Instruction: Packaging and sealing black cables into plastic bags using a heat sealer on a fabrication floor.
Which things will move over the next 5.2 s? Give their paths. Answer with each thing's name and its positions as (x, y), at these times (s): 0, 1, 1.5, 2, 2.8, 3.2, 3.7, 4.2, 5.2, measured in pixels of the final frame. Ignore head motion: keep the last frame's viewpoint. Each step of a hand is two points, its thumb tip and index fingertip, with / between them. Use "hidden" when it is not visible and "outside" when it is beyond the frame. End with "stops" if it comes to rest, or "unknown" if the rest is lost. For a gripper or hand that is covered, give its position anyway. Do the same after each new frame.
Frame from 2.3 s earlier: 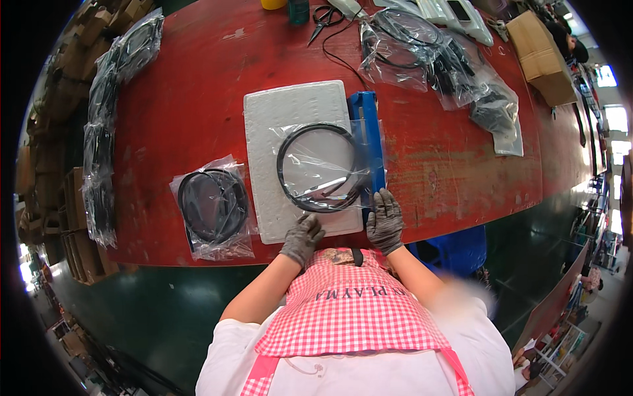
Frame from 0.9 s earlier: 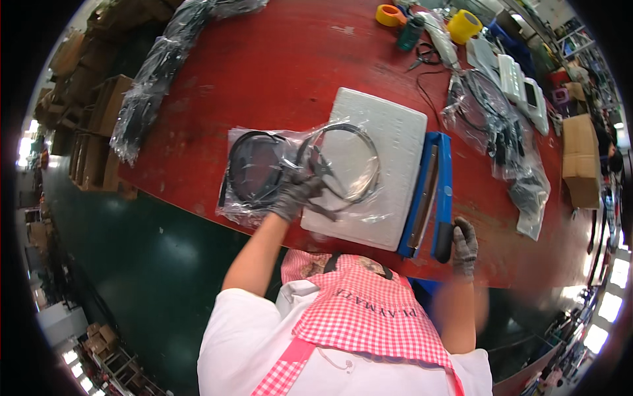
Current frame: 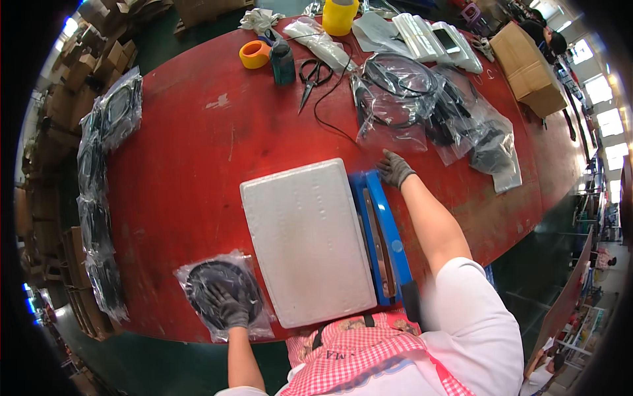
coiled black cable in clear bag: (394, 93) (329, 306) (328, 234) (322, 242) (328, 242) (329, 245) (319, 263) (221, 286) (220, 290)
left hand: (236, 289)/(210, 280) (281, 301)/(291, 293) (298, 243)/(297, 242) (298, 264)/(294, 254) (310, 281)/(307, 271) (309, 268)/(307, 259) (303, 285)/(305, 274) (235, 301)/(238, 299) (250, 297)/(228, 286)
right hand: (386, 150)/(382, 159) (378, 335)/(378, 338) (412, 250)/(413, 247) (386, 288)/(390, 272) (389, 286)/(392, 272) (388, 286)/(390, 272) (411, 286)/(414, 267) (427, 250)/(426, 241) (451, 156)/(439, 158)

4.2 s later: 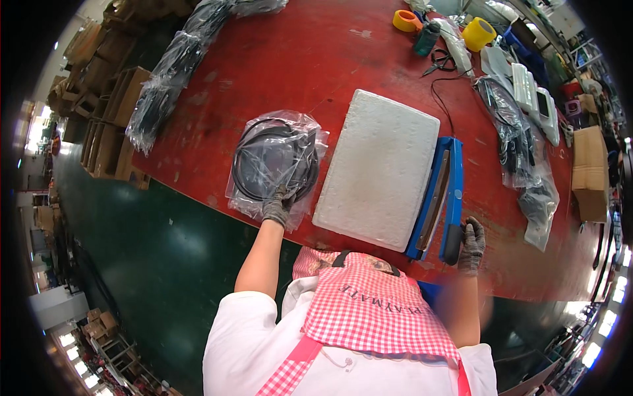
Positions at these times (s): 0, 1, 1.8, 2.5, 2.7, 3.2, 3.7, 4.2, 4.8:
coiled black cable in clear bag: (497, 102) (497, 102) (497, 102) (491, 114) (500, 107) (405, 223) (408, 214) (391, 178) (392, 179)
coiled black cable in clear bag: hidden (512, 155) (487, 176) (481, 204) stops
left hand: (277, 182)/(280, 184) (302, 179)/(290, 158) (329, 185)/(323, 167) (325, 215)/(321, 202) (327, 214)/(321, 203) (340, 196)/(349, 205) (372, 181)/(371, 177) (359, 154)/(357, 153) (360, 159)/(358, 154)
right hand: (469, 227)/(471, 219) (506, 188)/(496, 185) (476, 197)/(486, 194) (462, 121)/(458, 122) (495, 102)/(489, 107) (455, 239)/(450, 254) (428, 268)/(426, 274) (429, 238)/(450, 222) (422, 240)/(434, 226)

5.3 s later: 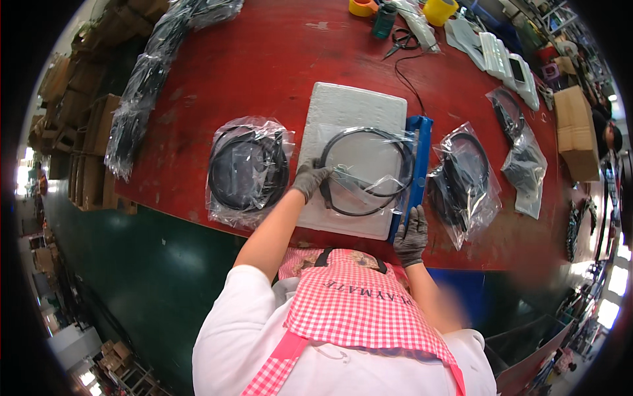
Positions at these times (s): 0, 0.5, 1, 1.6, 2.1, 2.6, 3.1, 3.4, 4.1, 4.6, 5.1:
coiled black cable in clear bag: (365, 171) (364, 169) (348, 163) (240, 182) (251, 167) (246, 170) stops
coiled black cable in clear bag: (462, 181) (462, 181) (462, 181) (467, 183) (476, 169) (408, 213) (372, 195) (364, 169) stops
left hand: (333, 169)/(323, 159) (353, 196)/(355, 199) (323, 176)/(325, 170) (199, 176)/(195, 175) (224, 145)/(216, 140) (338, 178)/(357, 191) (339, 172)/(342, 172) (334, 153)/(334, 154) (332, 187)/(331, 181) (338, 194)/(339, 186) (344, 184)/(347, 178)
right hand: (406, 225)/(416, 209) (409, 224)/(419, 209) (468, 230)/(465, 230) (477, 212)/(471, 215) (515, 171)/(509, 170) (478, 219)/(479, 201) (415, 244)/(411, 249) (444, 213)/(447, 211) (404, 226)/(415, 211) stops

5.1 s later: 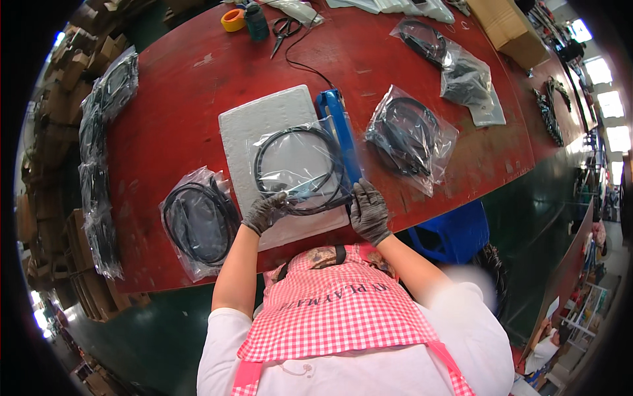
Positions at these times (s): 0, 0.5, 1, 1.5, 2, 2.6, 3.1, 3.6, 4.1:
coiled black cable in clear bag: (300, 170) (292, 177) (197, 223) stops
coiled black cable in clear bag: (408, 136) (408, 136) (410, 125) (369, 151) (301, 204) (305, 161) (300, 164) (299, 163) (295, 162)
left hand: (282, 193)/(285, 185) (281, 204)/(282, 194) (207, 238)/(208, 235) (262, 233)/(280, 245) (266, 192)/(268, 196) (272, 152)/(272, 158) (264, 176)/(250, 174) (283, 191)/(275, 191) (298, 199)/(302, 204)
right hand: (357, 203)/(359, 184) (433, 161)/(425, 161) (450, 136)/(445, 145) (411, 155)/(398, 101) (362, 225)/(365, 235) (382, 164)/(381, 165) (355, 205)/(355, 182) (363, 203)/(358, 180) (356, 206)/(352, 187)

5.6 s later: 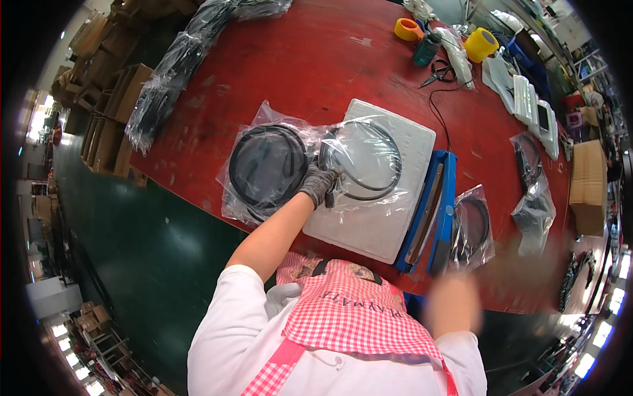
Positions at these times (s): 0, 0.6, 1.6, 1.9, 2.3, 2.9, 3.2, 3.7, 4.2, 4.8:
coiled black cable in clear bag: (361, 161) (273, 168) (269, 169) (269, 169) (269, 169) (269, 169) (269, 169) (269, 169) hidden hidden
coiled black cable in clear bag: (470, 228) (480, 229) (368, 221) (389, 194) (383, 191) (385, 191) (389, 194) (387, 195) (260, 168) (268, 164)
left hand: (339, 169)/(333, 167) (243, 155)/(242, 149) (344, 191)/(343, 191) (370, 167)/(367, 170) (358, 173)/(350, 170) (356, 190)/(353, 191) (366, 194)/(361, 193) (365, 200)/(364, 196) (259, 193)/(265, 196) (250, 192)/(249, 189)
right hand: (463, 274)/(461, 274) (490, 265)/(483, 269) (400, 269)/(393, 275) (441, 250)/(437, 250) (409, 254)/(419, 237) (410, 254)/(411, 248) (409, 256)/(409, 249) (473, 250)/(472, 243) (457, 243)/(455, 239) (457, 249)/(455, 247)

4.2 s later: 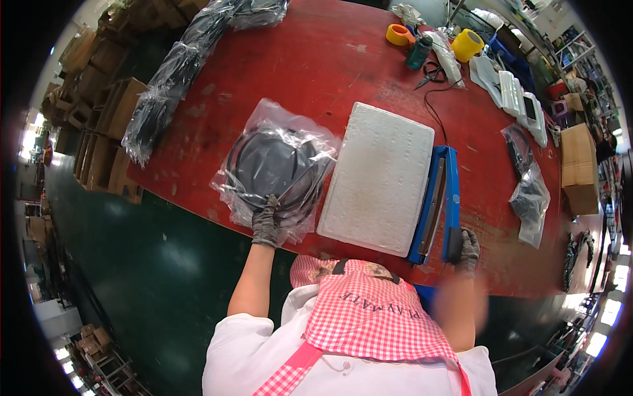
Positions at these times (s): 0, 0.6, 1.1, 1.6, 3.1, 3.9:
coiled black cable in clear bag: (518, 148) (518, 148) (518, 148) (515, 155) (390, 186) (395, 189)
left hand: (273, 196)/(277, 199) (258, 199)/(256, 195) (275, 206)/(266, 196) (329, 187)/(329, 178) (372, 160)/(370, 161) (367, 203)/(368, 198)
right hand: (465, 232)/(462, 229) (464, 239)/(462, 237) (521, 185)/(521, 192) (520, 174)/(517, 177) (461, 235)/(460, 236) (425, 244)/(435, 230)

